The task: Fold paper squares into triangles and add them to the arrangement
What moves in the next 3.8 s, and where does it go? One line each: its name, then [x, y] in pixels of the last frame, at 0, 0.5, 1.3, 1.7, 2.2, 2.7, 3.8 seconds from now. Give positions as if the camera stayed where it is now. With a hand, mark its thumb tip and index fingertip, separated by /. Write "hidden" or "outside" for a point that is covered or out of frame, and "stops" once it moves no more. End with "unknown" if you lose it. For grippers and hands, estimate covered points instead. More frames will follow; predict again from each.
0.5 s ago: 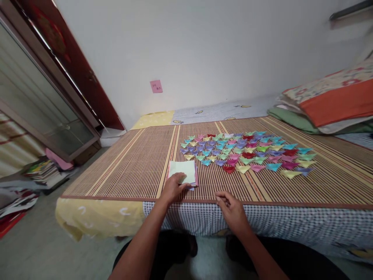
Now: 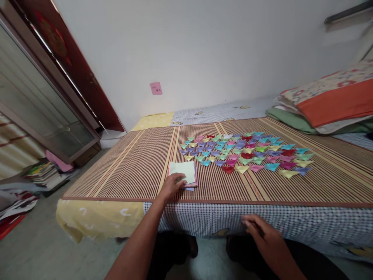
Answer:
left hand: [185, 182]/[186, 177] [176, 176]/[175, 169] [171, 171]/[173, 171] [170, 171]/[171, 166] [170, 171]/[174, 165] [171, 172]/[174, 170] [173, 172]/[173, 172]
right hand: [247, 221]/[242, 221] [296, 244]/[294, 243] [294, 243]/[293, 243] [288, 239]/[287, 240] [240, 212]/[235, 213] [195, 167]/[195, 165] [199, 167]/[197, 169]

